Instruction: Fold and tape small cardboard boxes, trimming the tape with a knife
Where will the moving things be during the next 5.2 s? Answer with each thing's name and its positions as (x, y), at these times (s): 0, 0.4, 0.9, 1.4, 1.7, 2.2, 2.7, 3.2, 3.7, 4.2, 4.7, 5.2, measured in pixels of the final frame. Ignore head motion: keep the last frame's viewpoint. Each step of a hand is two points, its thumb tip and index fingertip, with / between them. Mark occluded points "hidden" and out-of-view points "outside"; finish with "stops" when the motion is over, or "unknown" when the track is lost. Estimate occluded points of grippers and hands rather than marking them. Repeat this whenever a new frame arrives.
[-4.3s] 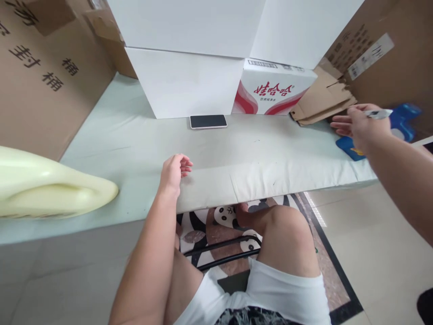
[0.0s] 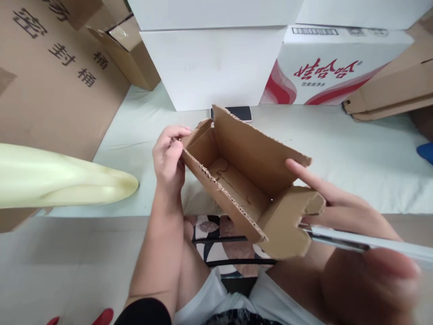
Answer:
white utility knife: (369, 245) (372, 197) (369, 174) (343, 195) (347, 217) (335, 187) (353, 211) (366, 198) (370, 206) (366, 215) (359, 212) (380, 217)
small brown cardboard box: (240, 181) (258, 162) (252, 164) (248, 178) (251, 184) (228, 147) (252, 132) (265, 160) (271, 161) stops
left hand: (175, 142)/(184, 135) (188, 146)/(195, 159) (208, 152)/(209, 160) (210, 148)/(213, 146) (207, 156)/(213, 151) (166, 138)/(177, 136) (205, 150)/(220, 158) (233, 162)/(226, 157) (269, 205)/(278, 186) (274, 206)/(277, 185) stops
right hand: (386, 258)/(299, 218) (394, 188)/(300, 194) (432, 168)/(329, 170) (364, 179)/(288, 179) (371, 203)/(299, 199) (354, 166)/(292, 168) (351, 200)/(286, 171) (382, 178)/(305, 171) (322, 182)/(298, 171) (307, 184)/(291, 184) (294, 183)/(287, 191) (314, 187)/(301, 198)

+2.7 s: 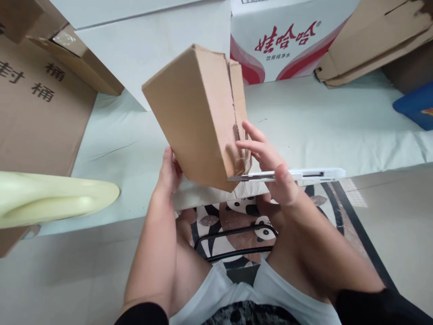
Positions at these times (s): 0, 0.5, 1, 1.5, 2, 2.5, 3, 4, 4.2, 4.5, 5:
white utility knife: (291, 176) (309, 162) (313, 168) (314, 178) (307, 177) (322, 177) (323, 183) (330, 188) (326, 187) (332, 183) (328, 181)
small brown cardboard box: (202, 117) (225, 144) (226, 143) (229, 142) (225, 142) (225, 142) (227, 143) (229, 148) stops
left hand: (167, 146)/(191, 151) (201, 152)/(196, 149) (234, 188)/(241, 167) (236, 187)/(241, 167) (236, 188)/(240, 168) (235, 188)/(240, 169) (235, 188)/(243, 168) (256, 210)/(238, 156) (256, 207)/(239, 156) (257, 207)/(241, 158) (254, 196)/(242, 157)
right hand: (286, 165)/(233, 150) (317, 137)/(257, 146) (271, 154)/(252, 148) (260, 160)/(250, 163) (251, 161)/(247, 170) (268, 161)/(257, 174) (273, 164)/(260, 177) (276, 175)/(265, 191) (269, 178)/(263, 194) (278, 176)/(270, 192) (267, 176)/(265, 195)

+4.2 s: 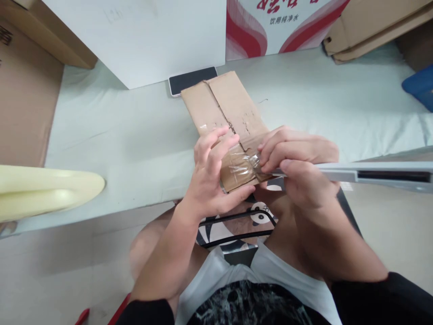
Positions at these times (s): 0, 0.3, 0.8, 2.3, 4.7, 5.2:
white utility knife: (352, 172) (361, 167) (354, 164) (369, 144) (321, 152) (320, 148)
small brown cardboard box: (228, 128) (230, 128) (230, 127) (188, 121) (223, 188) (223, 186)
left hand: (258, 196)/(241, 138) (259, 196)/(243, 140) (256, 184)/(244, 140) (120, 145)/(127, 147) (160, 143)/(161, 133) (127, 151)/(166, 132)
right hand: (277, 163)/(269, 181) (288, 160)/(278, 179) (274, 161)/(271, 183) (371, 92)/(334, 107) (272, 133)/(264, 144) (271, 124)/(269, 141)

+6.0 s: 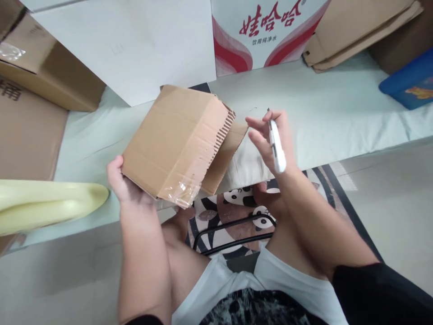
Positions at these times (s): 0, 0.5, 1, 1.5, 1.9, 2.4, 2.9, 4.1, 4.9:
white utility knife: (276, 144) (260, 149) (262, 184) (237, 194) (268, 197) (255, 193) (222, 228) (274, 143) (310, 149)
small brown cardboard box: (183, 144) (195, 155) (185, 152) (189, 152) (182, 157) (181, 159) (180, 160) (177, 168) (201, 176)
left hand: (117, 154)/(138, 147) (130, 153)/(149, 151) (117, 157)/(138, 157) (127, 161)/(148, 158) (118, 163)/(136, 161) (116, 163)/(138, 162) (116, 168)/(138, 166) (106, 166)/(133, 161) (136, 175)/(137, 168)
right hand: (247, 133)/(261, 125) (237, 141)/(257, 128) (237, 159)/(248, 157) (212, 185)/(225, 168) (227, 179)/(242, 169) (224, 175)/(238, 169) (199, 227)/(203, 213) (253, 132)/(263, 126) (257, 160)/(248, 160)

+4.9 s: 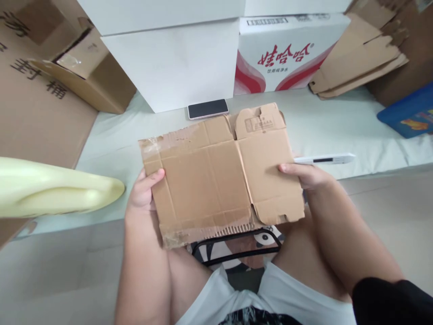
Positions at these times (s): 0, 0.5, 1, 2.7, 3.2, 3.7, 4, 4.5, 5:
white utility knife: (323, 160) outside outside (84, 69) (160, 105) (314, 178) (316, 177) (283, 169) (284, 173)
small brown cardboard box: (222, 176) (361, 110) (405, 22) hidden hidden hidden hidden hidden hidden
small brown cardboard box: (91, 72) (91, 72) (91, 72) (113, 82) (154, 126) (201, 176) (197, 165) (206, 149) (208, 155)
left hand: (167, 169)/(162, 164) (173, 155)/(175, 163) (179, 151)/(181, 155) (118, 158)/(120, 169) (87, 155)/(103, 135) (132, 144)/(132, 148) (134, 143)/(133, 153) (160, 140)/(156, 127) (177, 136)/(180, 125)
right hand: (274, 166)/(263, 167) (390, 145)/(420, 167) (397, 72)/(407, 66) (56, 88)/(90, 101) unknown

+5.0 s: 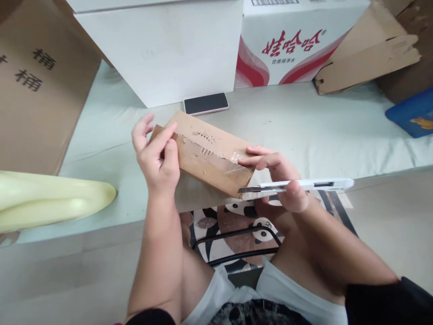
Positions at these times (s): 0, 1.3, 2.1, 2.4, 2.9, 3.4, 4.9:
white utility knife: (298, 186) (319, 153) (317, 201) (310, 197) (312, 187) (324, 174) (325, 180)
small brown cardboard box: (206, 155) (238, 140) (238, 138) (236, 141) stops
left hand: (172, 138)/(175, 125) (203, 142)/(201, 137) (231, 169)/(231, 155) (230, 169)/(231, 156) (228, 167)/(230, 157) (229, 166)/(230, 157) (232, 168)/(234, 169)
right hand: (286, 186)/(254, 176) (298, 134)/(262, 156) (258, 165)/(247, 168) (250, 170)/(244, 168) (246, 168)/(243, 168) (248, 167)/(243, 173) (258, 161)/(256, 175)

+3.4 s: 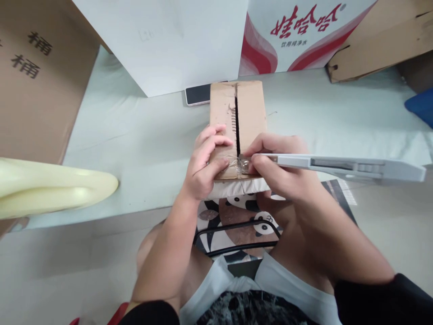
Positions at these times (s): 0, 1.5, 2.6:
white utility knife: (335, 165) (337, 171) (337, 175)
left hand: (231, 156)/(232, 148) (233, 158)/(236, 160) (225, 159)/(237, 156)
right hand: (251, 158)/(246, 164) (262, 150)/(259, 166) (258, 151)/(257, 166)

